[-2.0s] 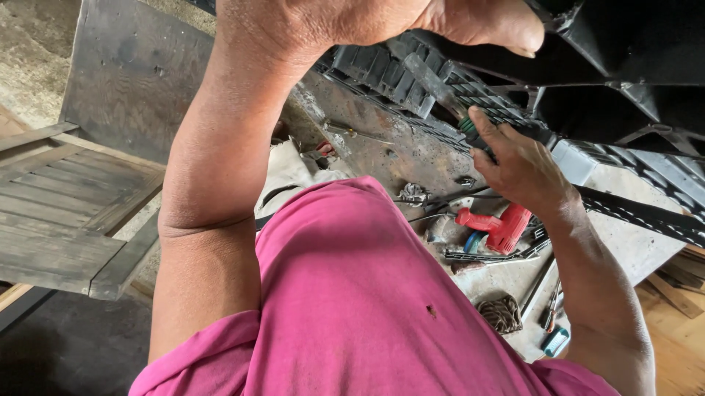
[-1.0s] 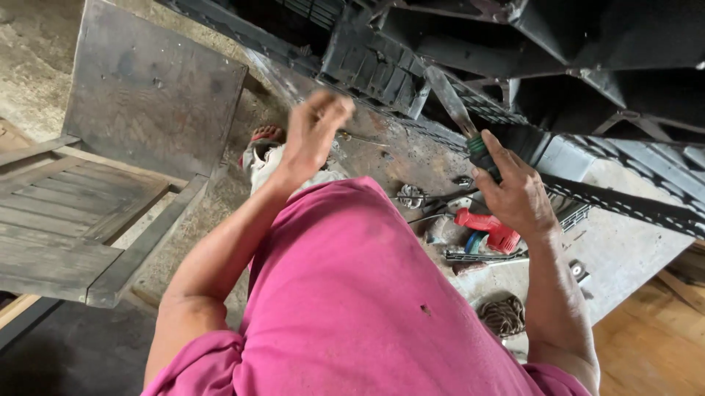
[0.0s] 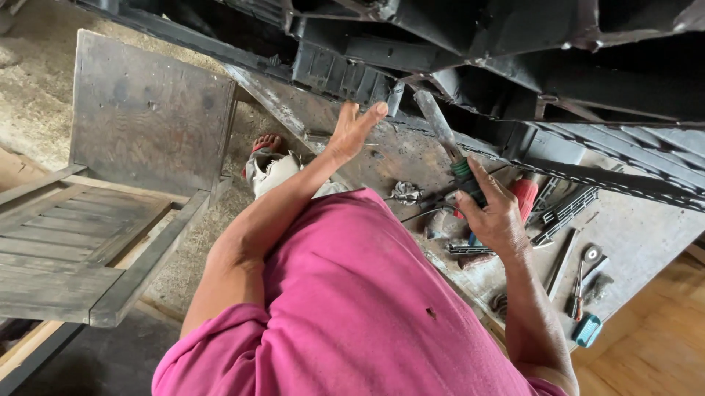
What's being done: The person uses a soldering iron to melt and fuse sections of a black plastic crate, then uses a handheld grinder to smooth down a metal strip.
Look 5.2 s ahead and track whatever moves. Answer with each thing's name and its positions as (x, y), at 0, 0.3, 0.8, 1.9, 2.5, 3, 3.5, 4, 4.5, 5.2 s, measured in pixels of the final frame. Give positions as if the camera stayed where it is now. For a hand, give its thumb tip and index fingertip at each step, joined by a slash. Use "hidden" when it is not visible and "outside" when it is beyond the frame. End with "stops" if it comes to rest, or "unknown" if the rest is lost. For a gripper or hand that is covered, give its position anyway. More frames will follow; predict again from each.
soldering iron with green and black handle: (454, 152) (459, 158) (450, 158) (443, 153) (437, 159) (437, 171) (440, 172) (445, 172) (440, 179) (431, 157)
left hand: (380, 109)/(356, 107) (375, 93)/(362, 108) (373, 97)/(357, 102) (381, 99)/(374, 99) (379, 99)/(364, 91) (383, 95)/(360, 70) (396, 68)/(393, 65) (395, 102)/(402, 95) (376, 92)/(375, 92) (378, 83)/(378, 81)
right hand: (458, 196)/(472, 159) (459, 201)/(477, 165) (450, 199)/(471, 162) (440, 194)/(446, 176) (432, 198)/(437, 194) (430, 208)/(432, 197) (426, 210)/(431, 194) (429, 205)/(432, 195) (424, 212)/(429, 201) (428, 202)/(422, 191)

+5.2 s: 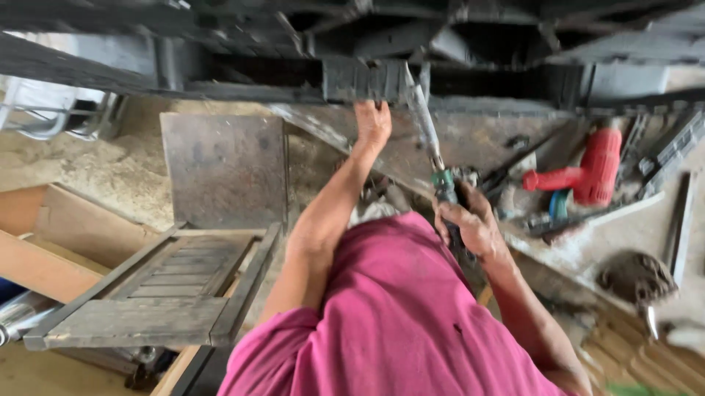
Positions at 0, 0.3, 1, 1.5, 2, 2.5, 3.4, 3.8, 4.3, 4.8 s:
soldering iron with green and black handle: (437, 161) (441, 165) (446, 162) (418, 155) (414, 144) (417, 140) (422, 140) (436, 151) (477, 117) (497, 103)
left hand: (383, 97)/(383, 95) (389, 100)/(388, 93) (394, 98)/(387, 104) (401, 106)/(399, 115) (402, 107)/(399, 115) (401, 107)/(400, 113) (403, 106)/(399, 113) (403, 99)/(399, 108) (414, 90)/(410, 91) (419, 93)/(413, 97)
right hand: (444, 207)/(438, 196) (442, 214)/(436, 192) (450, 209)/(436, 191) (439, 188)/(410, 187) (435, 176)/(410, 176) (434, 173)/(412, 170) (440, 170)/(416, 169) (451, 188)/(442, 187) (491, 152)/(500, 111) (514, 140)/(516, 97)

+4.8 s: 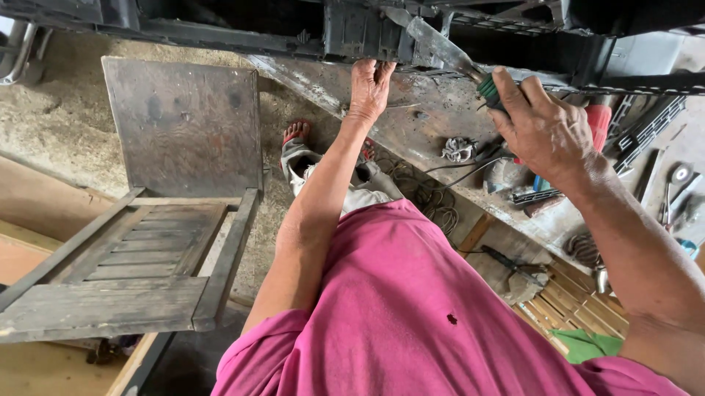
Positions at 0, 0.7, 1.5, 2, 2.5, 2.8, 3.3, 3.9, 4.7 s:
soldering iron with green and black handle: (477, 77) (487, 73) (500, 65) (509, 56) (518, 47) (523, 45) (526, 44) (531, 45) (527, 54)
right hand: (491, 119)/(498, 71) (501, 114)/(508, 63) (517, 100)/(521, 51) (530, 92)/(530, 39) (546, 86)/(546, 32) (551, 85)/(550, 30) (556, 84)/(555, 28) (559, 84)/(559, 30) (548, 92)/(549, 40)

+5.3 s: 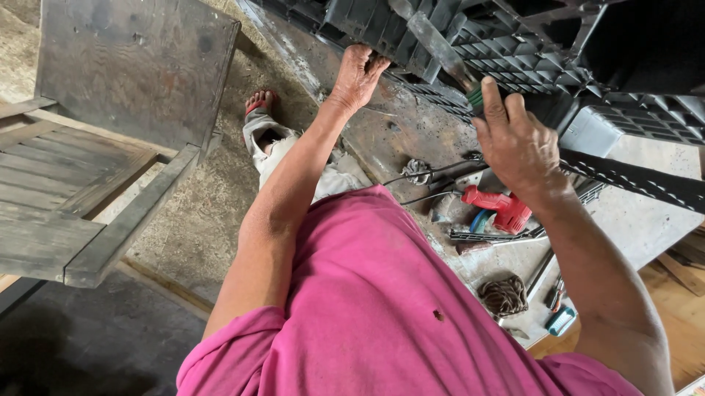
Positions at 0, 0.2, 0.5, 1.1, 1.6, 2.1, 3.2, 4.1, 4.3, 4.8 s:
soldering iron with green and black handle: (469, 86) (462, 75) (463, 74) (479, 88) (478, 88) (498, 88) (506, 87) (436, 174) (425, 177) (457, 240)
left hand: (388, 59)/(367, 66) (387, 60)/(366, 66) (385, 62)/(365, 69) (388, 61)/(373, 70) (390, 60)/(370, 66) (385, 57)/(366, 67) (388, 62)/(374, 69) (395, 73)/(387, 64) (400, 78)/(381, 75) (395, 105)/(403, 65)
right hand: (473, 125)/(488, 78) (467, 120)/(483, 69) (471, 118)/(484, 66) (487, 131)/(500, 82) (481, 131)/(498, 80) (505, 130)/(520, 82) (521, 128)/(533, 77) (419, 204)/(435, 182) (401, 202)/(419, 183) (437, 242)/(445, 239)

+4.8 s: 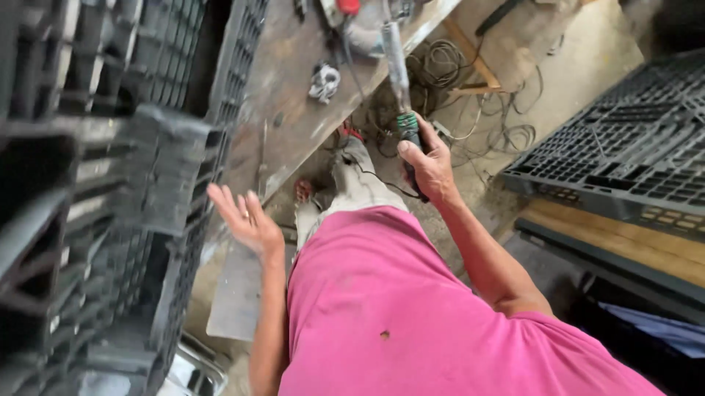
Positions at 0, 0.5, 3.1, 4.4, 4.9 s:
soldering iron with green and black handle: (404, 105) outside outside outside outside
left hand: (249, 196)/(210, 191) (304, 164)/(296, 151) unknown
right hand: (399, 144)/(405, 113) outside outside unknown

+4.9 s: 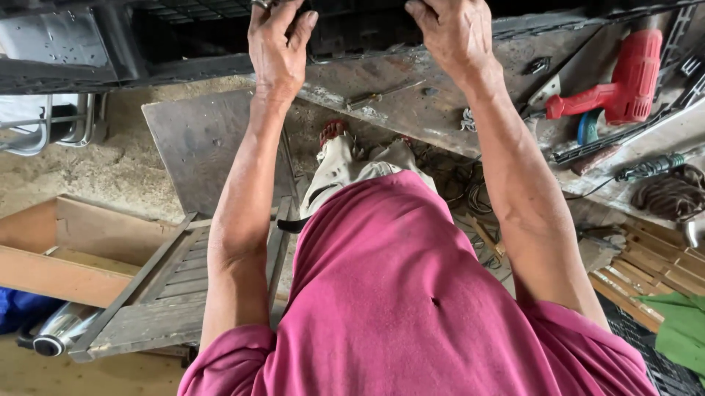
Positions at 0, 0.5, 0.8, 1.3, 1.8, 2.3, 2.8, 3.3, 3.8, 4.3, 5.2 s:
short flat black strip: (262, 3) outside outside outside (388, 77) (444, 126) (461, 200) (412, 225) (404, 207) (417, 185) (431, 126)
left hand: (312, 5)/outside (323, 7)/(315, 4) (332, 17)/(324, 2) (341, 11)/(338, 8) (365, 32)/(360, 31) (421, 141)/(418, 141) (439, 208)/(438, 204) (412, 248)/(411, 240) (416, 223)/(408, 221) (420, 184)/(421, 182) (431, 131)/(430, 121)

